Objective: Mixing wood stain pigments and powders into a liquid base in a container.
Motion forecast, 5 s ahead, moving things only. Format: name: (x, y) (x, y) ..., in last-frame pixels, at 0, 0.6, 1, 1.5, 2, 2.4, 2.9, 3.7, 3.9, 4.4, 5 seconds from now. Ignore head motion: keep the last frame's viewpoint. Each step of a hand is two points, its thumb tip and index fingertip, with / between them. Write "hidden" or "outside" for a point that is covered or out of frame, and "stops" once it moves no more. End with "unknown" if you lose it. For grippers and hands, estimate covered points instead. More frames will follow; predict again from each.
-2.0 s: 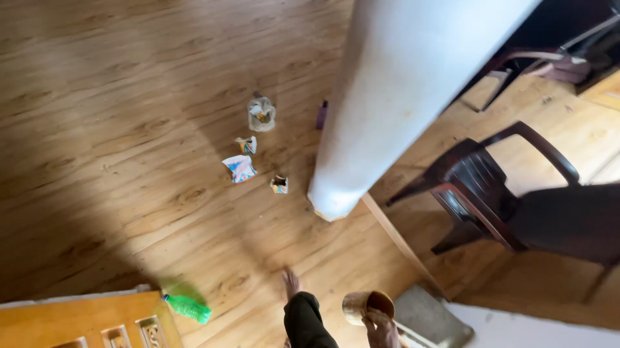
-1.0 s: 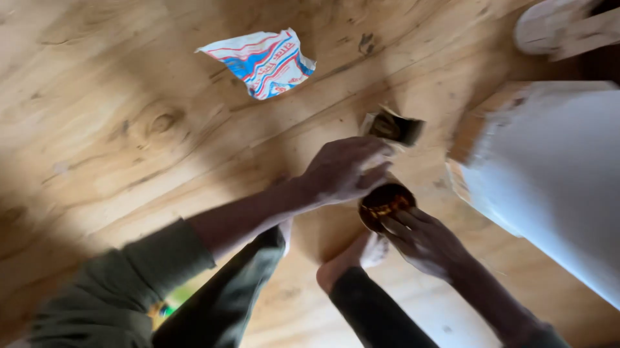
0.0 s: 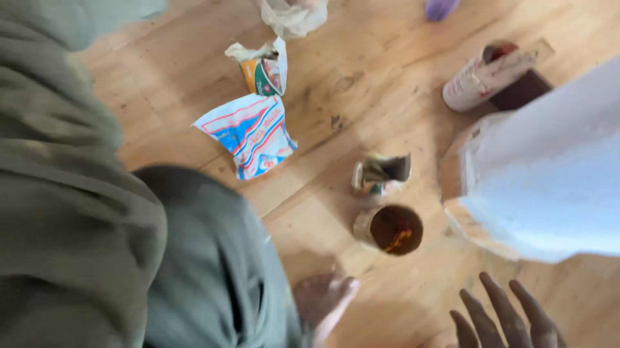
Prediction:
stained round tin container: (389, 229) (389, 229) (389, 229) (389, 229) (389, 229) (389, 229) (389, 229) (397, 227) (391, 232) (391, 239) (398, 240)
green and orange pigment carton with plastic liner: (262, 70) (262, 70) (318, 63) (334, 161) (338, 187) (330, 190) (325, 208) stops
brown stained sponge piece: hidden hidden hidden hidden hidden hidden hidden hidden (391, 214) (391, 222) (395, 237)
left hand: (352, 291)/(340, 293) (301, 71)/(290, 42) (286, 64)/(291, 61) (305, 173)/(312, 161) (318, 197)/(322, 187) (315, 192)/(319, 182) (344, 219)/(348, 202) (391, 256)/(375, 197) (385, 249)/(368, 194) (382, 251)/(374, 198) (382, 254)/(378, 209)
right hand: (472, 310)/(478, 291) (419, 281)/(417, 261) (405, 251)/(411, 235) (446, 270)/(449, 265) (385, 254)/(389, 248) (372, 241)/(377, 235) (388, 226)/(386, 225) (400, 228)/(396, 226) (396, 225)/(398, 217) (402, 228)/(408, 215) (399, 249)/(389, 237)

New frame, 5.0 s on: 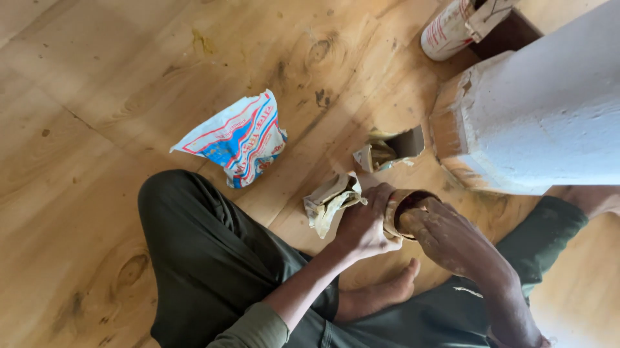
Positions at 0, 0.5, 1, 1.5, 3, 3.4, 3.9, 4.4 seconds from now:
brown stained sponge piece: (411, 220) hidden hidden hidden (414, 209) (421, 203) (417, 203) (415, 203)
left hand: (397, 239)/(392, 192) (399, 239)/(391, 190) (397, 237)/(390, 186) (398, 235)/(392, 184) (414, 239)/(421, 178) (417, 240)/(420, 180) stops
right hand: (418, 235)/(404, 220) (408, 228)/(403, 219) (414, 218)/(402, 207) (411, 214)/(405, 199) (410, 217)/(416, 200) (419, 209)/(419, 193) stops

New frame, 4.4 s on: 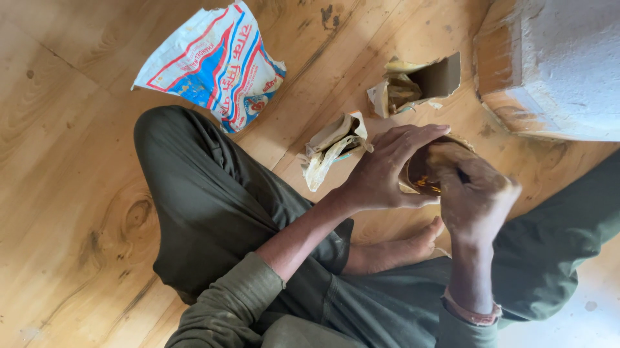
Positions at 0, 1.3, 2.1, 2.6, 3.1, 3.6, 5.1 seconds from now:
left hand: (436, 203)/(443, 128) (434, 201)/(440, 129) (434, 199)/(441, 127) (431, 196)/(441, 124) (432, 195)/(443, 121) (435, 197)/(443, 122) (427, 194)/(443, 123)
right hand: (443, 163)/(443, 147) (444, 155)/(444, 142) (440, 164)/(436, 144) (422, 175)/(422, 159) (437, 167)/(436, 146) (448, 160)/(447, 149) (452, 164)/(456, 152)

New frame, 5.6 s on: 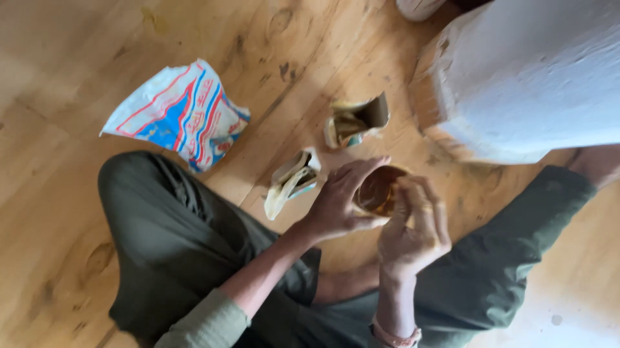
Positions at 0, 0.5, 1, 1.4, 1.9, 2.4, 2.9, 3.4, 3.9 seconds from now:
green and orange pigment carton with plastic liner: (293, 181) (293, 181) (293, 181) (293, 181) (293, 181) (293, 181) (292, 172) (275, 179) (274, 209)
open Raw Sienna pigment carton: (356, 121) (356, 121) (360, 107) (513, 169) (452, 222) (425, 219) stops
brown stained sponge piece: hidden (423, 203) (449, 226) (480, 241) (529, 254) (451, 226) (451, 218) stops
left hand: (386, 219)/(384, 154) (370, 220)/(360, 156) (352, 127)/(344, 114) (508, 172)/(488, 154) (439, 220)/(432, 213) (379, 294)/(387, 261) (274, 187)/(274, 166) (254, 187)/(260, 174) (255, 190)/(255, 187)
right hand: (402, 183)/(405, 177) (445, 208)/(442, 186) (488, 229)/(462, 210) (537, 259)/(497, 223) (517, 239)/(551, 239) (437, 223)/(470, 216) (323, 240)/(330, 221) (291, 191)/(289, 172) (285, 225)/(293, 201)

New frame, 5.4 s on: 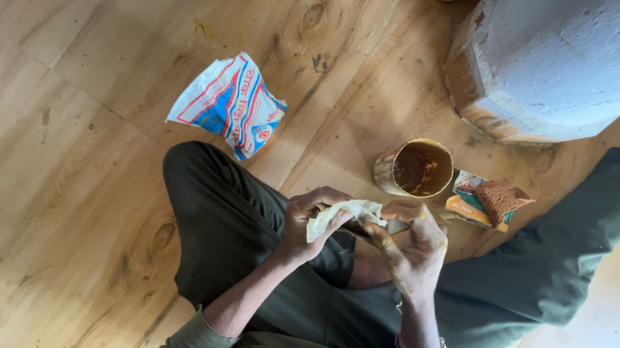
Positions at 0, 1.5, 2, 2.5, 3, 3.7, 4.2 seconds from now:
green and orange pigment carton with plastic liner: (354, 218) (377, 210) (367, 228) (371, 232) (378, 227) (379, 222) (380, 222)
left hand: (350, 211)/(345, 203) (394, 167)/(387, 165) (398, 180)/(387, 137) (402, 186)/(388, 156) (412, 167)/(384, 159) (417, 161)/(386, 170) (412, 158)/(386, 167)
right hand: (368, 224)/(385, 213) (385, 220)/(392, 205) (402, 217)/(395, 208) stops

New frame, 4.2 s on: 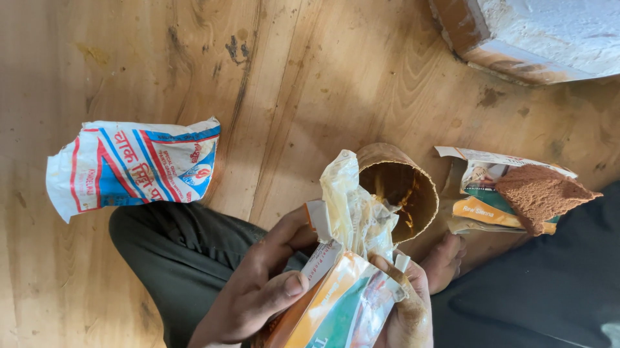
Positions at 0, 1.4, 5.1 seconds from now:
left hand: (298, 287)/(332, 211) (286, 293)/(342, 217) (297, 288)/(330, 209)
right hand: (384, 266)/(367, 248) (390, 267)/(366, 247) (388, 314)/(368, 293)

